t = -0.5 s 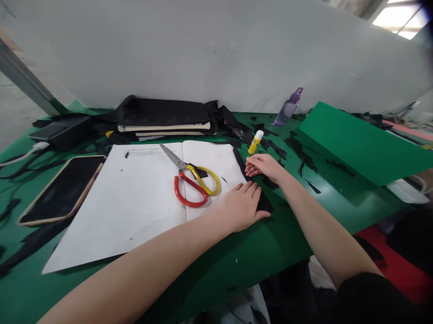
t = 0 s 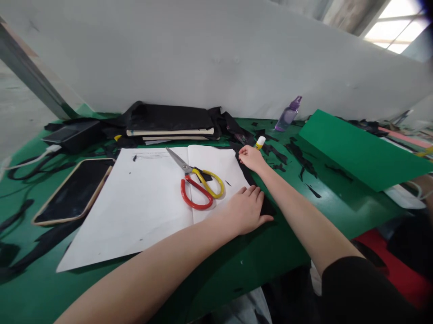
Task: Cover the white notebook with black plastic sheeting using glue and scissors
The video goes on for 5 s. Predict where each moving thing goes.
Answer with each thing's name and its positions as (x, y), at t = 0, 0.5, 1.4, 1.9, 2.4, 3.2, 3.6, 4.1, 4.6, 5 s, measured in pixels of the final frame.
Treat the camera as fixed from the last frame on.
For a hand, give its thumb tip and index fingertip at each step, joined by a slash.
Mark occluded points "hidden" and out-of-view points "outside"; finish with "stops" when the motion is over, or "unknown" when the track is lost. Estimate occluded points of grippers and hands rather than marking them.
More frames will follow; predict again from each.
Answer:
red and yellow handled scissors: (194, 177) (194, 177) (194, 177) (196, 176) (173, 180) (111, 157) (98, 169) (168, 180) (187, 187) (198, 192)
left hand: (277, 219)/(264, 193) (267, 209)/(262, 196) (257, 190)/(249, 196) (217, 212)/(220, 200) (180, 203)/(163, 213) (133, 175)/(122, 188) (137, 181)/(133, 181) (171, 188)/(172, 184) (188, 199)/(192, 188) (198, 212)/(196, 200)
right hand: (241, 156)/(240, 155) (237, 149)/(236, 147) (244, 139)/(240, 136) (247, 175)/(238, 173) (251, 171)/(242, 169) (253, 168)/(246, 166) (253, 168)/(245, 166) (247, 174)/(240, 174) (224, 226)/(205, 206) (230, 218)/(217, 224)

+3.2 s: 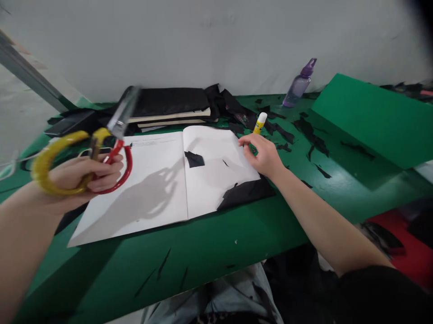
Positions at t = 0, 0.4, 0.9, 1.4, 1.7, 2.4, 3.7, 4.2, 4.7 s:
red and yellow handled scissors: (101, 144) (90, 156) (162, 165) (181, 171) (188, 175) (179, 178) hidden (174, 236) (185, 241)
left hand: (118, 160)/(108, 173) (122, 166)/(119, 166) (157, 172)/(161, 168) (174, 182)/(180, 171) (182, 194)/(183, 183) (179, 200)/(166, 170) unknown
right hand: (248, 147)/(240, 146) (248, 148)/(239, 145) (240, 155)/(232, 155) (208, 207)/(189, 188) (210, 199)/(198, 206) (220, 241)/(181, 212) (247, 140)/(243, 150) (244, 142)/(241, 152) (244, 142)/(241, 153)

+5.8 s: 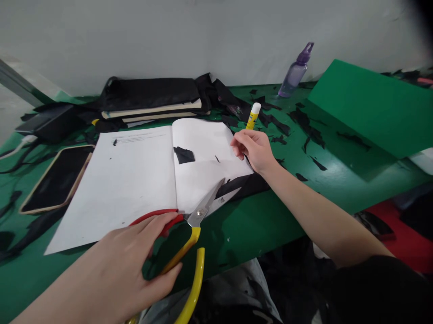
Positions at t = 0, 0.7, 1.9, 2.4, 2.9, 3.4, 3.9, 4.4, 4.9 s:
red and yellow handled scissors: (188, 231) (188, 229) (184, 226) (173, 221) (148, 192) (147, 178) stops
yellow glue stick: (253, 117) (253, 117) (253, 117) (253, 117) (253, 117) (253, 117) (253, 117) (245, 114) (243, 115)
left hand: (175, 257)/(182, 221) (174, 252)/(182, 220) (170, 247)/(179, 216) (155, 243)/(163, 211) (137, 198)/(135, 179) (143, 190)/(139, 166) (228, 240)/(239, 208) (276, 231)/(269, 194) (277, 216)/(269, 184)
right hand: (236, 134)/(233, 146) (238, 133)/(235, 144) (238, 132)/(234, 144) (240, 129)/(237, 142) (251, 121)/(248, 134) (251, 135)/(246, 131) (251, 136)/(242, 128) (247, 130)/(245, 121) (244, 119)/(251, 115)

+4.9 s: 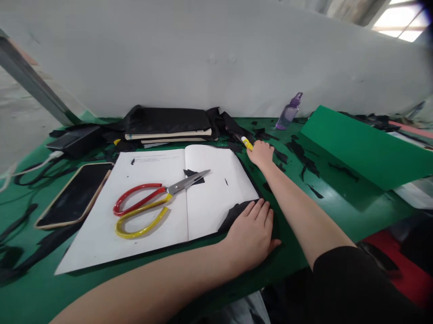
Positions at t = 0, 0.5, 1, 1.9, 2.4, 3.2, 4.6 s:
yellow glue stick: (248, 144) (254, 141) (239, 165) (233, 162) (234, 160) (251, 153) (246, 154)
right hand: (249, 148)/(254, 144) (257, 139)/(256, 134) (237, 164)/(238, 160) (230, 166)/(232, 157) (233, 162)/(231, 154) (253, 151)/(256, 152) (246, 157)/(248, 149)

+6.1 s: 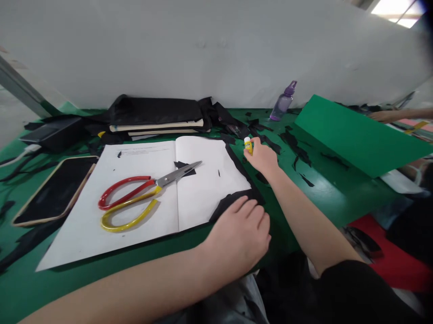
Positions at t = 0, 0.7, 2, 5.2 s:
red and yellow handled scissors: (147, 192) (152, 188) (150, 159) hidden
left hand: (271, 234)/(268, 216) (159, 193)/(143, 182) (143, 168)/(150, 169) unknown
right hand: (247, 150)/(253, 143) (247, 146)/(245, 146) (241, 151)/(239, 151) (242, 154)/(239, 154)

